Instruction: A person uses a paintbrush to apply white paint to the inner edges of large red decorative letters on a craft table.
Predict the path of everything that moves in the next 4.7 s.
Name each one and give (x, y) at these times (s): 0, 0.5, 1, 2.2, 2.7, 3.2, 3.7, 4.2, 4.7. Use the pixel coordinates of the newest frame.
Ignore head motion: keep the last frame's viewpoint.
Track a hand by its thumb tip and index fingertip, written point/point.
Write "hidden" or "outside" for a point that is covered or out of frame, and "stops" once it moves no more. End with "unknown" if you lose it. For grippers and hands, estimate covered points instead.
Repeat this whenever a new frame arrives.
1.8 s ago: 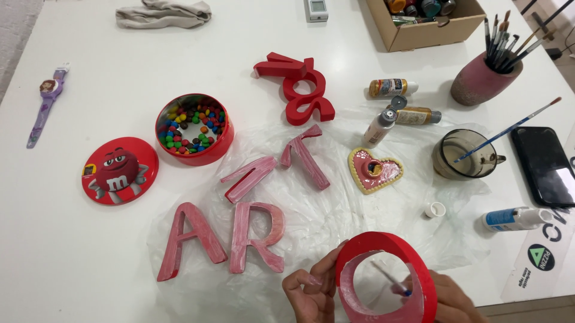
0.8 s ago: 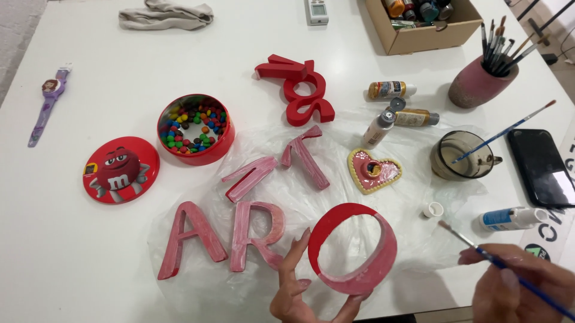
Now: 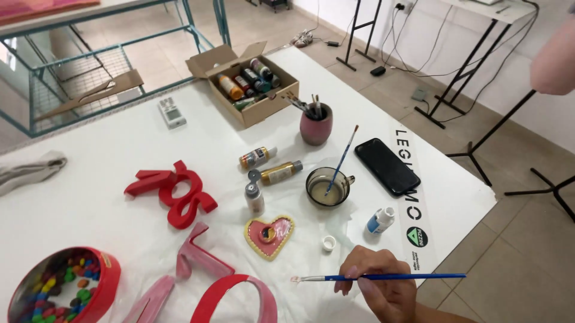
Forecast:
blue flat paintbrush with white paint on its tip: (377, 277) (369, 286) (312, 310) (306, 277) (284, 219) (287, 220) (307, 313) (299, 317) (297, 322)
right hand: (361, 280)/(351, 274) (351, 287)/(336, 277) (291, 305)/(286, 298) (280, 283)/(284, 276) (273, 234)/(284, 247) (277, 235)/(281, 241) outside/(310, 302) outside/(299, 309) outside/(302, 314)

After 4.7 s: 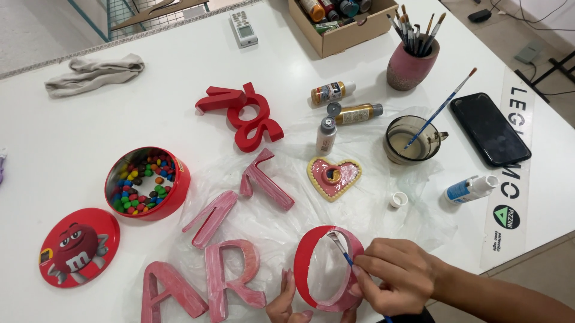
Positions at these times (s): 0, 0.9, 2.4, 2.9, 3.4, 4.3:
blue flat paintbrush with white paint on its tip: (364, 280) (369, 281) (362, 278) (356, 279) (357, 282) (397, 288)
right hand: (353, 282)/(370, 274) (355, 287)/(373, 273) (342, 273)/(360, 266) (340, 283)/(360, 273) (338, 279)/(357, 272) (370, 278)/(367, 268)

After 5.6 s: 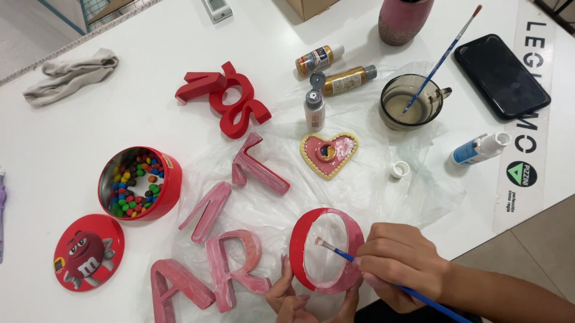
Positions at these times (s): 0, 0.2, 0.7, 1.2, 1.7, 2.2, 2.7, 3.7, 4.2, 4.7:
blue flat paintbrush with white paint on its tip: (388, 280) (390, 279) (381, 272) (378, 267) (440, 238) (390, 279) (382, 283) (391, 270) (431, 253) (388, 254)
left hand: (364, 278)/(304, 299) (350, 289)/(310, 303) (355, 286)/(312, 304) (355, 276)/(318, 299) (359, 279)/(300, 304) (362, 276)/(298, 290) (361, 278)/(309, 298) (365, 277)/(310, 299) (366, 280)/(304, 303) (369, 271)/(306, 302)
right hand: (364, 274)/(357, 265) (366, 274)/(357, 262) (357, 266)/(351, 253) (362, 271)/(364, 255) (419, 234)/(398, 232) (359, 279)/(351, 268) (359, 279)/(349, 266) (370, 268)/(359, 251) (401, 249)/(382, 240) (365, 262)/(353, 263)

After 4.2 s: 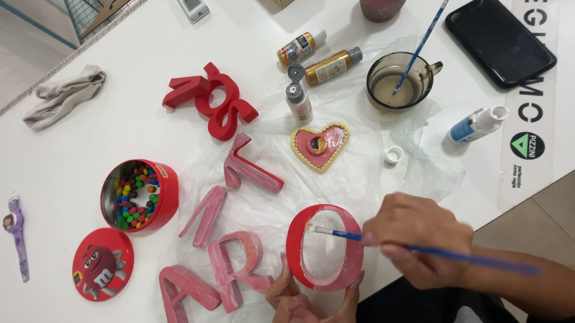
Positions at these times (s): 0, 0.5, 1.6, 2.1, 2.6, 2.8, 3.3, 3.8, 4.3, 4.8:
large red and pink letter O: (324, 248) (328, 250) hidden hidden hidden (340, 252) stops
blue flat paintbrush with white paint on its tip: (415, 249) (374, 251) (370, 125) (370, 127) (369, 120) (388, 144) (373, 171) (368, 191) (396, 187) (399, 196)
right hand: (383, 246)/(365, 237) (350, 261)/(340, 262) (354, 127)/(346, 127) (357, 128)/(356, 134) (355, 121)/(358, 132) (373, 143)/(354, 156) (365, 171)/(352, 191) (363, 189)/(347, 200) (394, 183)/(376, 189) (396, 193)/(375, 193)

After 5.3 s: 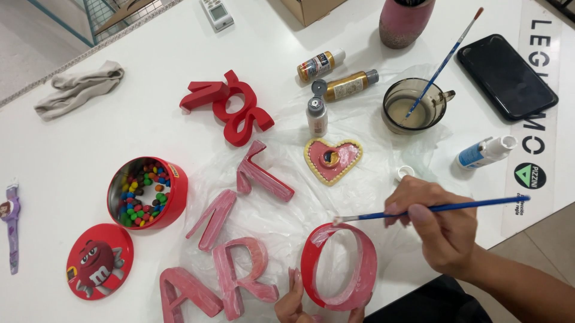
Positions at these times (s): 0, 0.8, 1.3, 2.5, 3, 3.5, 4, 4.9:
blue flat paintbrush with white paint on its tip: (428, 209) (431, 220) (411, 225) (388, 210) (392, 200) (372, 233) (374, 233) (356, 225)
left hand: (307, 296)/(296, 278) (314, 301)/(300, 278) (311, 302)/(300, 278) (314, 304)/(304, 275) (317, 299)/(302, 275) (344, 295)/(311, 298) (314, 310)/(306, 276) (317, 312)/(307, 273)
right hand: (413, 206)/(390, 210) (406, 217)/(387, 225) (396, 224)/(379, 228) (368, 215)/(354, 224) (371, 206)/(357, 216) (367, 240)/(352, 248) (361, 243)/(347, 252) (343, 226)/(346, 240)

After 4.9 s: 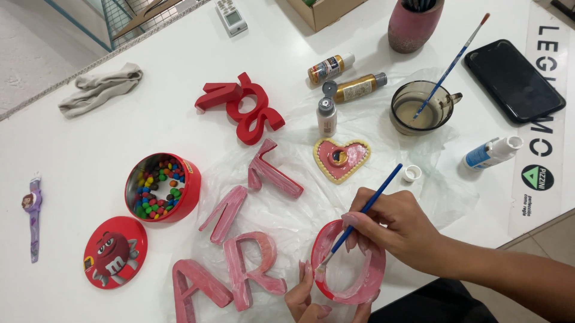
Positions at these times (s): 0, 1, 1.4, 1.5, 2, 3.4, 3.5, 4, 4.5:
blue flat paintbrush with white paint on its tip: (361, 215) (359, 222) (370, 241) (361, 237) (398, 209) (365, 288) (365, 296) (364, 309) (395, 272)
left hand: (322, 308)/(313, 269) (348, 301)/(325, 296) (326, 311)/(318, 273) (339, 303)/(319, 284) (352, 293)/(321, 294) (324, 301)/(308, 274) (323, 301)/(309, 275) (339, 300)/(315, 289) (333, 308)/(304, 275)
right hand: (349, 215)/(351, 230) (355, 233)/(346, 246) (361, 244)/(347, 251) (355, 244)/(343, 249) (385, 218)/(368, 219) (370, 305)/(372, 288) (364, 296)/(370, 291) (366, 310)/(369, 299) (394, 295)/(395, 282)

